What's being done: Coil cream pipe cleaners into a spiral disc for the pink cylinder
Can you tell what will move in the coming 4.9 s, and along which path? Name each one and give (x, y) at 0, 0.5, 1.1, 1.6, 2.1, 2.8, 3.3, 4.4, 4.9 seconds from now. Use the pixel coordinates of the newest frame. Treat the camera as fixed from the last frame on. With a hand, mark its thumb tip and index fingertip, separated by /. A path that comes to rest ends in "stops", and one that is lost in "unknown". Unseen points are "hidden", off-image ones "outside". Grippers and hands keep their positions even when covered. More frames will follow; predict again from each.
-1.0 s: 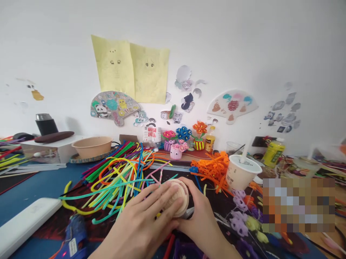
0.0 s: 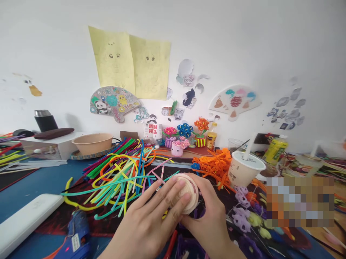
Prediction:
cream spiral disc: (185, 194) (170, 191) (146, 177) (146, 178) (154, 183) (184, 216) (191, 194) (201, 204) (198, 206)
pink pipe cleaner cylinder: (185, 200) (177, 200) (155, 208) (155, 208) (163, 202) (164, 199) stops
left hand: (175, 212)/(192, 198) (163, 199)/(172, 187) (146, 175)/(146, 172) (146, 175)/(146, 173) (155, 178)/(154, 175) (173, 206)/(183, 212) (123, 164)/(125, 164) unknown
right hand: (176, 203)/(184, 179) (170, 209)/(175, 182) (157, 217)/(160, 184) (159, 214)/(154, 190) (162, 206)/(163, 183) (184, 199)/(166, 199) (189, 188)/(187, 192) (193, 185)/(200, 204) (190, 186)/(198, 205)

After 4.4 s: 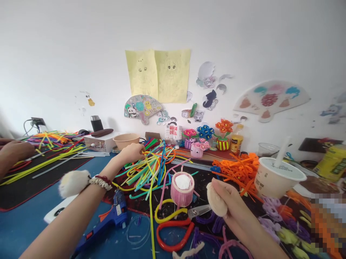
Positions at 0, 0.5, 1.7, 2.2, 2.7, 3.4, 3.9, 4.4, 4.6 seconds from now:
cream spiral disc: (216, 199) (213, 201) (204, 193) (215, 181) (213, 187) (229, 196) (223, 199) (227, 197) (227, 197)
short cream pipe cleaner: hidden hidden (176, 148) (202, 167) (198, 171) (205, 179) (206, 181) (204, 177) (204, 176)
right hand: (209, 180)/(215, 200) (205, 182)/(214, 201) (203, 181)/(199, 188) (216, 175)/(212, 175) (213, 181)/(208, 178) (224, 181)/(222, 185) (218, 188)/(217, 189) (222, 187)/(222, 188) (223, 186)/(222, 188)

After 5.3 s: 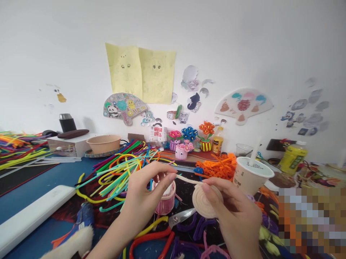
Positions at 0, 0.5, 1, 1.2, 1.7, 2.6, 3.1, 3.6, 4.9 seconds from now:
cream spiral disc: (207, 201) (201, 205) (202, 203) (206, 197) (205, 197) (214, 190) (206, 191) (202, 193) (191, 190)
short cream pipe cleaner: (187, 180) (189, 190) (181, 181) (185, 172) (189, 176) (194, 233) stops
left hand: (173, 174)/(176, 178) (188, 188)/(187, 192) (168, 170)/(170, 176) (171, 175)/(172, 185) (178, 181)/(183, 175) (150, 168)/(151, 169) (133, 183)/(129, 180) (127, 171)/(124, 176) (163, 182)/(161, 192)
right hand: (202, 185)/(203, 187) (195, 191)/(195, 196) (198, 187)/(198, 192) (203, 183)/(203, 185) (201, 182)/(201, 185) (214, 176)/(215, 174) (206, 178)/(206, 176) (199, 181)/(199, 176) (197, 180)/(196, 183)

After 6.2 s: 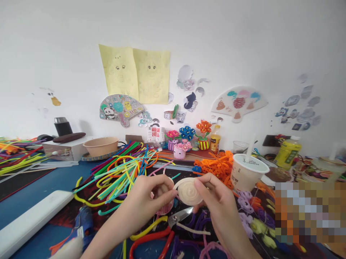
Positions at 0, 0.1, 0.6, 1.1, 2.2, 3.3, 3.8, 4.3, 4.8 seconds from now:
cream spiral disc: (189, 192) (189, 192) (185, 184) (164, 175) (165, 187) stops
short cream pipe cleaner: (180, 181) (181, 180) (182, 172) (162, 164) (165, 177) (166, 176) (168, 177) stops
left hand: (178, 191)/(173, 201) (180, 191)/(176, 199) (181, 181)/(177, 187) (162, 170)/(158, 178) (157, 181)/(161, 187) (158, 178)/(155, 188) (160, 178)/(155, 190) (160, 180)/(160, 190) (157, 175)/(157, 182)
right hand: (194, 180)/(194, 189) (195, 180)/(195, 189) (195, 177)/(195, 187) (169, 172)/(174, 176) (184, 193)/(172, 190) (168, 190)/(170, 195) (173, 192)/(173, 189) (176, 187)/(173, 187) (173, 187)/(172, 184)

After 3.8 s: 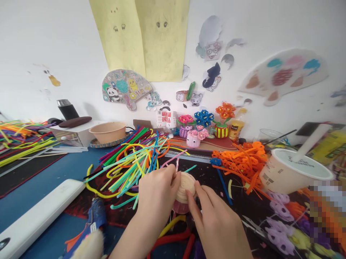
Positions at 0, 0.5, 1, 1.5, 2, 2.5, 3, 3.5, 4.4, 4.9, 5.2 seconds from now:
cream spiral disc: (185, 188) (185, 185) (183, 185) (184, 192) (197, 181) (205, 186) (209, 202) (187, 220) (202, 233) (215, 210) (229, 197)
short cream pipe cleaner: (186, 174) (187, 172) (188, 172) (192, 169) (199, 167) (197, 170) (190, 189) (144, 210) (177, 212) (201, 190) (215, 174)
left hand: (175, 173)/(171, 188) (175, 177)/(176, 187) (173, 172)/(173, 179) (178, 170)/(178, 177) (181, 171)/(180, 176) (183, 176)/(184, 180) (177, 201)/(181, 206) (137, 226)/(147, 223) (170, 219)/(172, 216) (199, 195)/(197, 199) (208, 176)/(207, 180)
right hand: (196, 196)/(191, 187) (201, 192)/(192, 185) (193, 186)/(190, 182) (187, 193)/(189, 185) (198, 182)/(190, 180) (211, 174)/(199, 174) (206, 186)/(201, 187) (190, 208)/(188, 203) (191, 215)/(185, 215) (213, 194)/(204, 195) (228, 182)/(218, 179)

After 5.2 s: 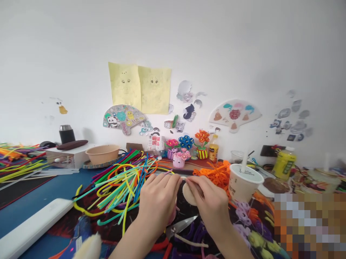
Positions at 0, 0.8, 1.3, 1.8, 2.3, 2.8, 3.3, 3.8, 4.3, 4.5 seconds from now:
cream spiral disc: (191, 193) (185, 198) (185, 200) (184, 201) (183, 204) (183, 206) (183, 206) (184, 203) (182, 209) (186, 206)
short cream pipe cleaner: (183, 178) (177, 184) (177, 184) (177, 185) (175, 184) (175, 183) (177, 181) (176, 170) (172, 177) (174, 176)
left hand: (177, 179)/(179, 184) (173, 187)/(175, 185) (173, 188)/(174, 189) (173, 187)/(174, 189) (169, 186)/(172, 187) (168, 184)/(169, 186) (170, 183)/(164, 201) (166, 183)/(163, 199) (158, 178)/(160, 181) (158, 178)/(160, 181)
right hand: (189, 181)/(186, 183) (183, 186)/(182, 189) (181, 187)/(179, 189) (182, 188)/(180, 194) (181, 189)/(181, 195) (182, 189)/(182, 200) (186, 188)/(186, 205) (189, 186)/(187, 199) (181, 189)/(184, 191) (182, 185)/(188, 179)

